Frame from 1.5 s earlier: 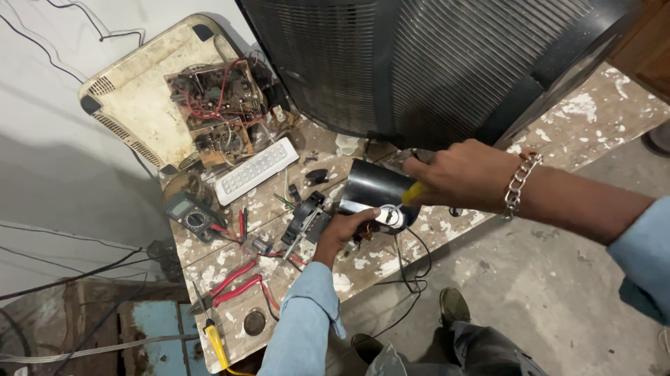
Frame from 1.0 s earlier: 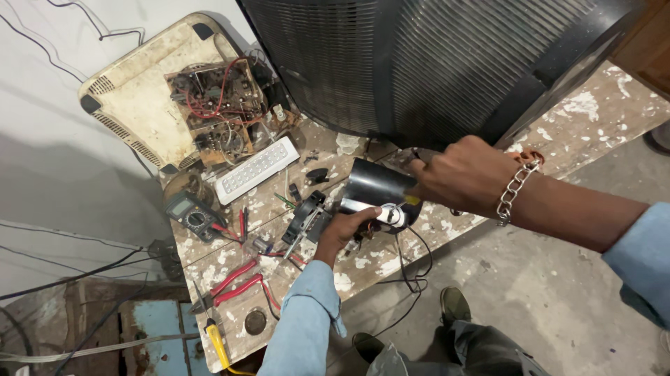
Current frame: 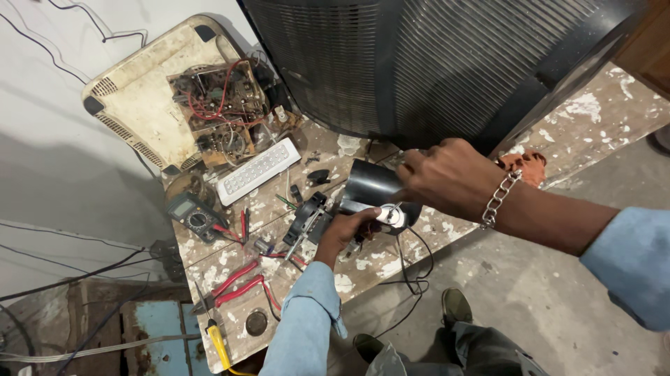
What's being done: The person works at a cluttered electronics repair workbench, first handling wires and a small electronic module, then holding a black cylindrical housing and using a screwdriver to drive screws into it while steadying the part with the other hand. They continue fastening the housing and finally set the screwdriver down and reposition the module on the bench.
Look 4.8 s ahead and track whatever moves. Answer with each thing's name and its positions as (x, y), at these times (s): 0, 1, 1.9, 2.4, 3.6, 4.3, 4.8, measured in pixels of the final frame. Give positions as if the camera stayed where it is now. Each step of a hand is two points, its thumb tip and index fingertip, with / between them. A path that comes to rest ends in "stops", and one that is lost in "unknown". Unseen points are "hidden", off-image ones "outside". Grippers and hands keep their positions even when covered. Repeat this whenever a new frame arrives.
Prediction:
screwdriver with translucent yellow handle: (403, 201) (408, 200) (409, 205) (407, 206) (416, 209) (406, 209) (413, 210)
right hand: (399, 203)/(415, 170) (413, 203)/(415, 181) (420, 213)/(410, 189) (416, 211)/(421, 188) (433, 204)/(429, 189) (435, 207)/(421, 192) (436, 220)/(419, 205)

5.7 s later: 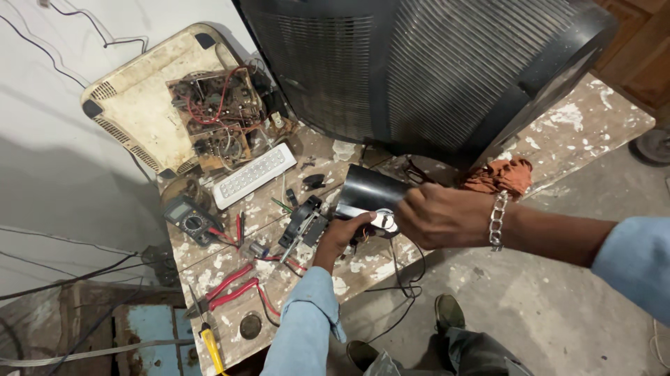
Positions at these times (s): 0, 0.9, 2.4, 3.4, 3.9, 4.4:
screwdriver with translucent yellow handle: (398, 213) (409, 214) (409, 217) (402, 217) (413, 215) (404, 225)
right hand: (419, 219)/(430, 209) (427, 220)/(432, 210) (429, 219)/(432, 209) (422, 215)/(410, 198) (421, 219)/(440, 210) (420, 227)/(448, 223)

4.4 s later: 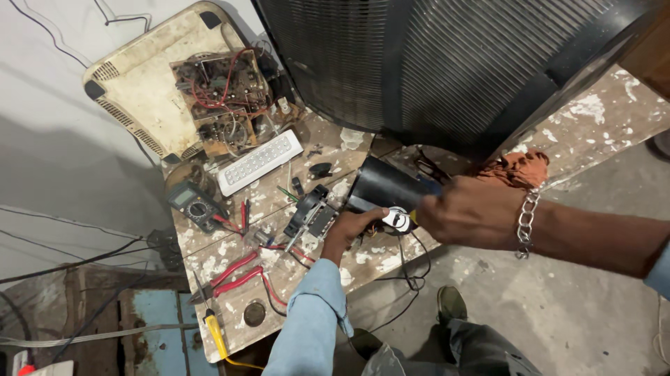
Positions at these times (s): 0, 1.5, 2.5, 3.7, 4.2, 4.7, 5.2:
screwdriver with translucent yellow handle: (415, 216) (427, 210) (411, 215) (446, 190) (435, 207) (431, 221) (424, 221)
left hand: (385, 213)/(377, 223) (388, 213)/(384, 222) (383, 215)/(381, 219) (383, 215)/(376, 228) (393, 221)/(375, 216) (385, 219)/(375, 231) (371, 207)/(367, 207)
right hand: (431, 218)/(460, 215) (443, 217)/(451, 209) (432, 225)/(439, 219) (463, 212)/(466, 197) (436, 227)/(443, 214) (428, 231)/(436, 226) (426, 233)/(435, 227)

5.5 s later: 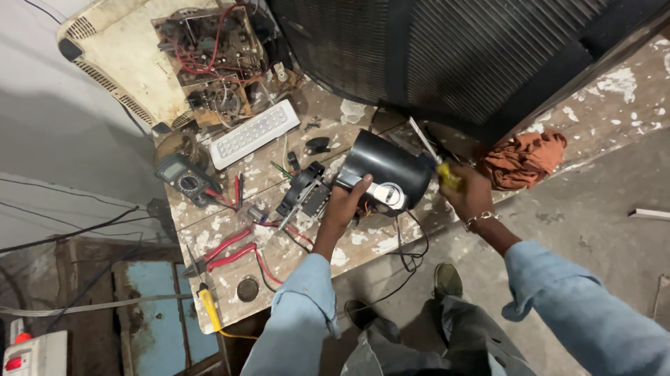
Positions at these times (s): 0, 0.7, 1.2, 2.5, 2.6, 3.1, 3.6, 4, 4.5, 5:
screwdriver with translucent yellow handle: (440, 164) (379, 184) (379, 201) (375, 201) (373, 203) (372, 203) (377, 165) (375, 183) (374, 190) (378, 185)
left hand: (368, 179)/(367, 178) (376, 175)/(377, 188) (377, 172)/(378, 182) (381, 186)/(378, 187) (377, 181)/(378, 183) (377, 181)/(378, 184) (381, 190)/(378, 188) (379, 186)/(377, 185) (376, 182)/(376, 196) (376, 184)/(377, 184)
right hand: (440, 184)/(448, 170) (399, 205)/(397, 185) (406, 210)/(393, 189) (403, 201)/(384, 189) (400, 203)/(386, 190) (399, 199)/(387, 186) (400, 183)/(396, 166) (398, 196)/(389, 178) (395, 201)/(390, 185) (397, 198)/(387, 178)

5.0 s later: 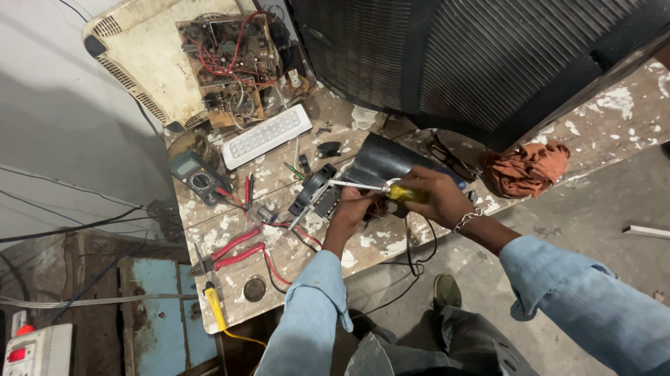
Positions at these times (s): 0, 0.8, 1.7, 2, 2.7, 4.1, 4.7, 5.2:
screwdriver with translucent yellow handle: (386, 190) (439, 180) (445, 190) (447, 190) (447, 190) (427, 188) (425, 195) (430, 197)
left hand: (383, 190)/(383, 190) (392, 196)/(381, 186) stops
right hand: (405, 204)/(395, 184) (461, 195)/(455, 175) (473, 204)/(461, 181) (477, 204)/(464, 180) (475, 203)/(462, 181) (442, 207)/(451, 171) (441, 198)/(444, 175) (448, 214)/(434, 181)

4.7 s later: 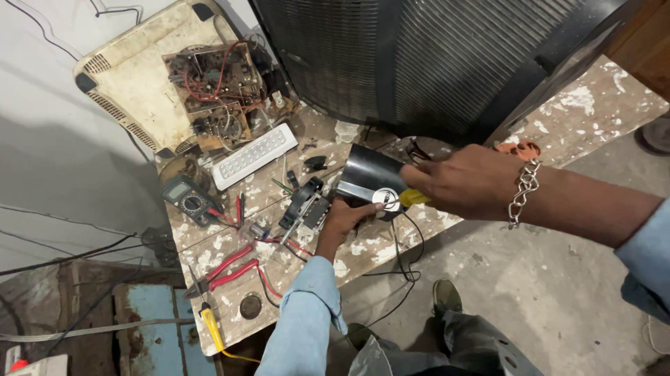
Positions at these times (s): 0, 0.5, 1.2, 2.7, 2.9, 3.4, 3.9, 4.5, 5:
right hand: (421, 200)/(422, 179) (429, 215)/(414, 185) (428, 210)/(439, 178) (420, 207)/(431, 178) (423, 202)/(420, 182) (418, 200)/(413, 181) (428, 199)/(421, 170) (418, 207)/(422, 182) (414, 205)/(418, 182)

